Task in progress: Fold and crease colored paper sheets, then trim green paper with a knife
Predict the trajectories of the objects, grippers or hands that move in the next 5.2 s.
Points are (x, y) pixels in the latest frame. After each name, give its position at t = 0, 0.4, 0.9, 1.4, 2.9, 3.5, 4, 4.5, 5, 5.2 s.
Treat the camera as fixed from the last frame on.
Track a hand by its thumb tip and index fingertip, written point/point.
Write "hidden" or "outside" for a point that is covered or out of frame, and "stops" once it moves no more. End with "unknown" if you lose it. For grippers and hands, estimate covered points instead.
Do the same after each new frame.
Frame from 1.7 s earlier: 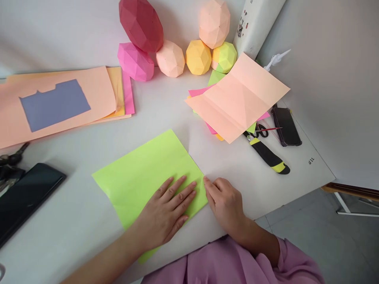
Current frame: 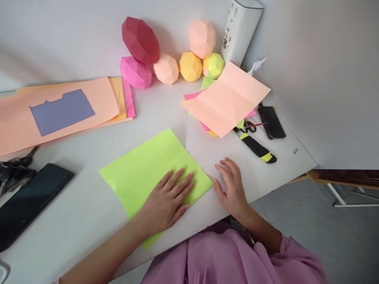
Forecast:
lime green paper sheet: (154, 178) (156, 179) (157, 180) (157, 181) (166, 159) (165, 157) (166, 161) stops
left hand: (188, 204)/(197, 183) (188, 204)/(197, 183) (189, 203)/(197, 182) (189, 203)/(197, 182) (181, 186)/(179, 168) (182, 189)/(180, 169) (153, 206)/(151, 184) (152, 206)/(149, 183) (150, 207)/(148, 184) (146, 208)/(144, 186)
right hand: (215, 180)/(213, 166) (212, 181)/(213, 163) (205, 190)/(199, 161) (217, 180)/(208, 153) (197, 179)/(187, 166) (184, 186)/(183, 166) (203, 176)/(195, 160) (155, 207)/(151, 181) (196, 183)/(188, 162) (212, 173)/(203, 154)

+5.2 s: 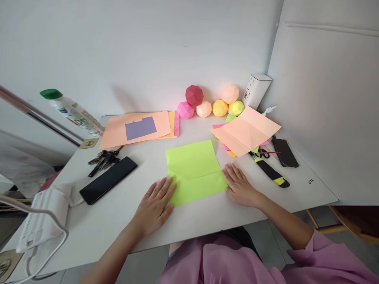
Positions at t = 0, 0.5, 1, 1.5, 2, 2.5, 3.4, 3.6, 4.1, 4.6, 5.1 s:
lime green paper sheet: (194, 170) (195, 169) (195, 169) (195, 170) (194, 170) (190, 181) (188, 181) (188, 181) (192, 180) (210, 189) (205, 189)
left hand: (173, 204)/(177, 184) (171, 203)/(176, 184) (171, 203)/(176, 184) (171, 203)/(176, 184) (175, 206)/(173, 180) (177, 210)/(180, 190) (169, 203)/(175, 187) (168, 200)/(175, 189) (174, 192)/(172, 177) (200, 211)/(206, 197) (203, 211)/(205, 196)
right hand: (227, 187)/(221, 170) (186, 210)/(181, 206) (189, 208)/(185, 205) (241, 192)/(235, 191) (211, 191)/(207, 172) (214, 190)/(218, 190) (218, 179)/(212, 172) (214, 178)/(212, 179) (212, 176)/(222, 176) (220, 174)/(218, 165) (194, 173)/(199, 173)

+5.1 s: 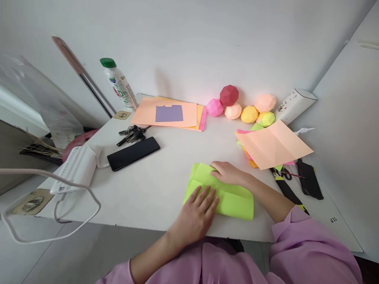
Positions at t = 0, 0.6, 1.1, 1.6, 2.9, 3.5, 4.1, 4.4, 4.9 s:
lime green paper sheet: (219, 192) (214, 191) stops
left hand: (213, 214)/(219, 199) (217, 230)/(215, 202) (215, 237)/(212, 206) (203, 225)/(207, 207) (202, 226)/(205, 208) (201, 224)/(205, 207) (199, 224)/(201, 204) (193, 220)/(198, 204) (183, 216)/(186, 204)
right hand: (212, 173)/(216, 174) (205, 170)/(207, 173) (206, 170)/(208, 174) (211, 170)/(196, 168) stops

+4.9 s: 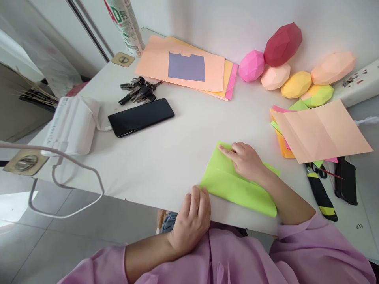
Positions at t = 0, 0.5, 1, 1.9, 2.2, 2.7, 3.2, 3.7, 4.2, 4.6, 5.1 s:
lime green paper sheet: (238, 181) (240, 181) (237, 180) (240, 180) (240, 180) (242, 178) (242, 178) (244, 175) (248, 178) (236, 186) (230, 188)
left hand: (201, 202)/(205, 189) (199, 204)/(203, 192) (202, 208)/(204, 194) (206, 182)/(211, 164) (205, 182)/(212, 163) (201, 187)/(211, 161) (199, 186)/(211, 161) (198, 187)/(212, 161) (205, 191)/(209, 161) (207, 207)/(203, 181) (222, 198)/(210, 180)
right hand: (236, 155)/(218, 147) (236, 157)/(218, 147) (233, 156)/(217, 147) (233, 156)/(218, 148) (233, 156)/(218, 148) (212, 208)/(209, 194) (208, 199)/(203, 192) (217, 199)/(212, 196) (235, 208)/(230, 196) (275, 200)/(279, 188) (265, 202)/(258, 189)

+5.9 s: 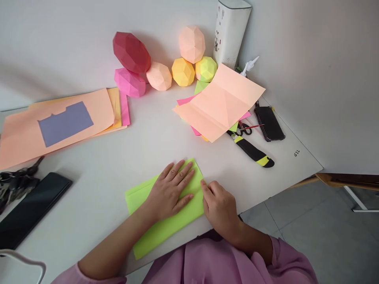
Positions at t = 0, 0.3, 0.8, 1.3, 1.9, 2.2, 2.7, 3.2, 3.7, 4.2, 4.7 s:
right hand: (209, 191)/(201, 181) (208, 191)/(201, 181) (208, 199)/(217, 180) (213, 201)/(221, 179) (212, 201)/(218, 182) (211, 201)/(208, 187) (211, 201)/(207, 187) (212, 201)/(206, 188) (214, 201)/(207, 187) (214, 202)/(216, 181) (217, 203)/(217, 182)

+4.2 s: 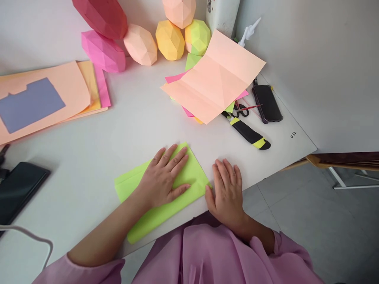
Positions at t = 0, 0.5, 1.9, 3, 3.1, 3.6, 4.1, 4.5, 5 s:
lime green paper sheet: (162, 192) (161, 192) (163, 190) (160, 186) (160, 186) (163, 183) stops
left hand: (190, 185)/(190, 154) (189, 185)/(190, 155) (192, 185)/(190, 156) (126, 206)/(143, 189) (127, 209)/(141, 192) (145, 211)/(145, 188) (161, 207)/(149, 181) stops
right hand: (210, 185)/(212, 164) (213, 186)/(214, 166) (200, 181)/(190, 167) (187, 176)/(183, 162) (188, 176)/(183, 162) (190, 175)/(177, 157) (191, 172)/(180, 155) (188, 172)/(180, 156) (187, 171)/(176, 155)

